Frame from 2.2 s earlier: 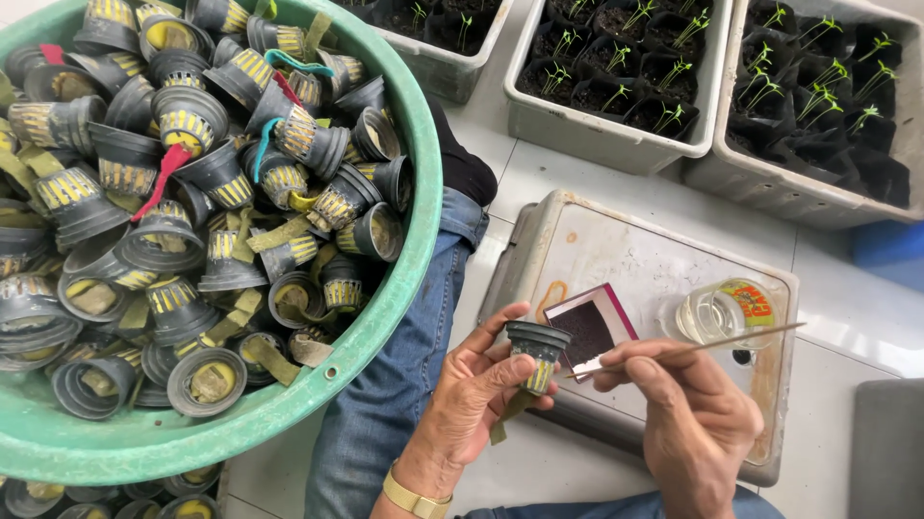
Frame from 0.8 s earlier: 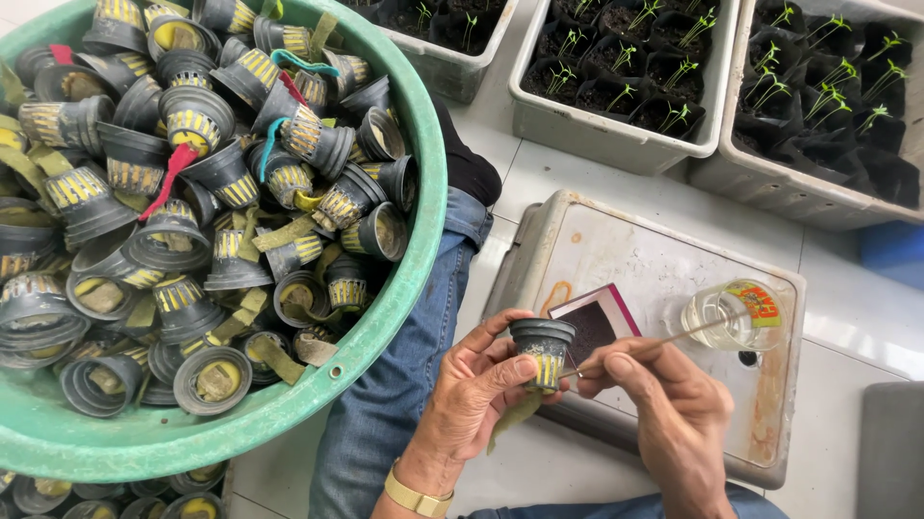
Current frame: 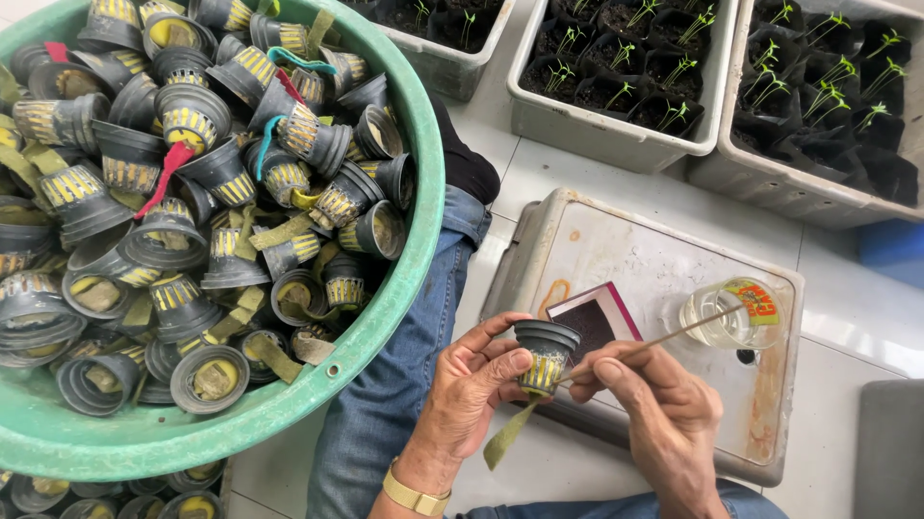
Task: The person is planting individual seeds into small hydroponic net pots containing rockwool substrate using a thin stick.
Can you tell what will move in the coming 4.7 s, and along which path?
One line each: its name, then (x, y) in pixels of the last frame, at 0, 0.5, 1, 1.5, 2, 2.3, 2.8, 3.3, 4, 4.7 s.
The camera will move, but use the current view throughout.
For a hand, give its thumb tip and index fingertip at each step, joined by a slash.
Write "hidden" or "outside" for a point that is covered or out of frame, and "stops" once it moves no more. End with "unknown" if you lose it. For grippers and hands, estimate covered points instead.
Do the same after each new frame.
thin wooden stick: (651, 343) (639, 366) (718, 444) (686, 447) (664, 435) (677, 428) (668, 440) (677, 424) (699, 422) (850, 318)
black net pot with rockwool and wick: (543, 356) (541, 355) (572, 386) (573, 383) (574, 386) (570, 381) (569, 381) (570, 383) (564, 385) (489, 351)
left hand: (525, 356)/(532, 316) (527, 362)/(526, 315) (564, 413)/(565, 345) (565, 411)/(567, 348) (563, 413)/(567, 353) (561, 411)/(561, 351) (558, 407)/(559, 350) (558, 410)/(557, 350) (555, 408)/(554, 350) (492, 381)/(481, 327)
right hand: (609, 362)/(595, 366) (622, 368)/(607, 369) (637, 417)/(647, 398) (605, 412)/(621, 398) (600, 405)/(609, 387) (607, 409)/(618, 388) (600, 410)/(609, 394) (605, 405)/(614, 386) (622, 407)/(631, 388) (827, 315)/(821, 312)

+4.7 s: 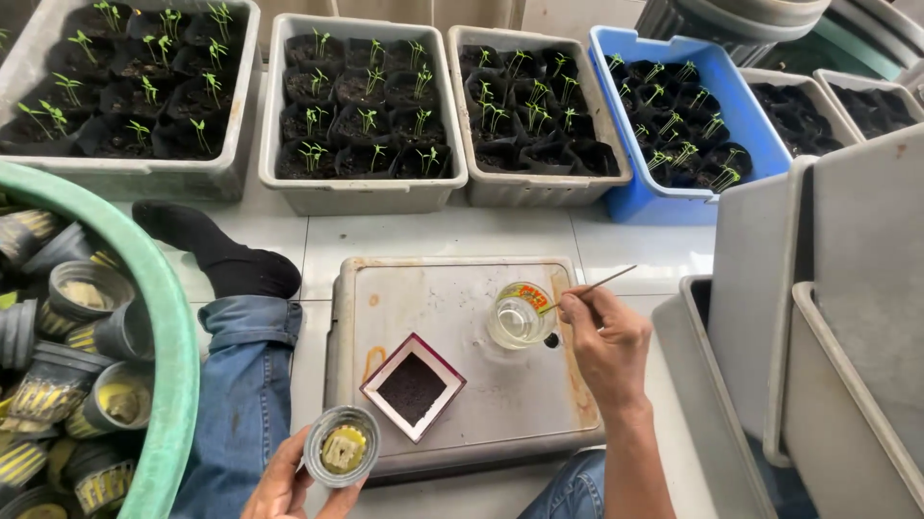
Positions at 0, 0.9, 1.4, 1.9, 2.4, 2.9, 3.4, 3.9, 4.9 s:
thin wooden stick: (586, 290) (563, 309) (488, 334) (468, 345) (463, 350) (468, 349) (481, 368) (475, 388) (470, 390)
black net pot with rockwool and wick: (341, 445) (364, 445) (361, 439) (370, 440) (372, 442) (374, 445) (380, 446) (394, 445) (391, 446)
left hand: (356, 473)/(323, 426) (369, 480)/(339, 425) (375, 472)/(333, 415) (382, 475)/(342, 408) (385, 475)/(347, 408) (388, 476)/(350, 409) (393, 477)/(355, 412) (397, 478)/(364, 411) (396, 480)/(369, 410)
right hand: (572, 294)/(569, 292) (548, 294)/(551, 280) (473, 350)/(469, 340) (455, 358)/(454, 347) (451, 365)/(451, 353) (458, 365)/(456, 355) (501, 352)/(494, 355) (488, 385)/(476, 378) (452, 418)/(439, 406)

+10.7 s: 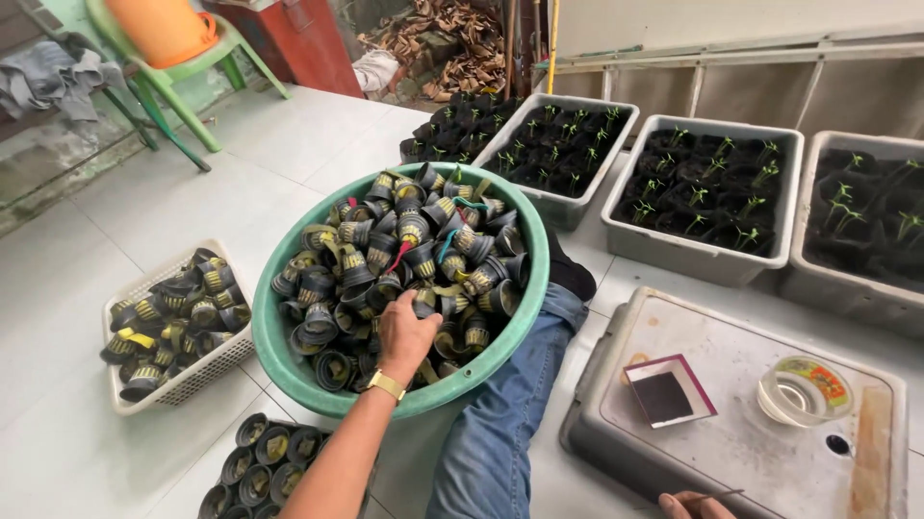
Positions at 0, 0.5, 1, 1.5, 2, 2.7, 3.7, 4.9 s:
thin wooden stick: hidden (614, 499) (671, 378) (828, 381) (789, 400) (776, 397) (765, 386) (795, 379)
black net pot with rockwool: (423, 304) (569, 435) (637, 340) (665, 350) (675, 365) (682, 369) stops
left hand: (439, 313)/(412, 288) (570, 472)/(584, 385) (659, 371)/(611, 286) (679, 384)/(672, 314) (674, 392)/(688, 337) (679, 396)/(689, 339) stops

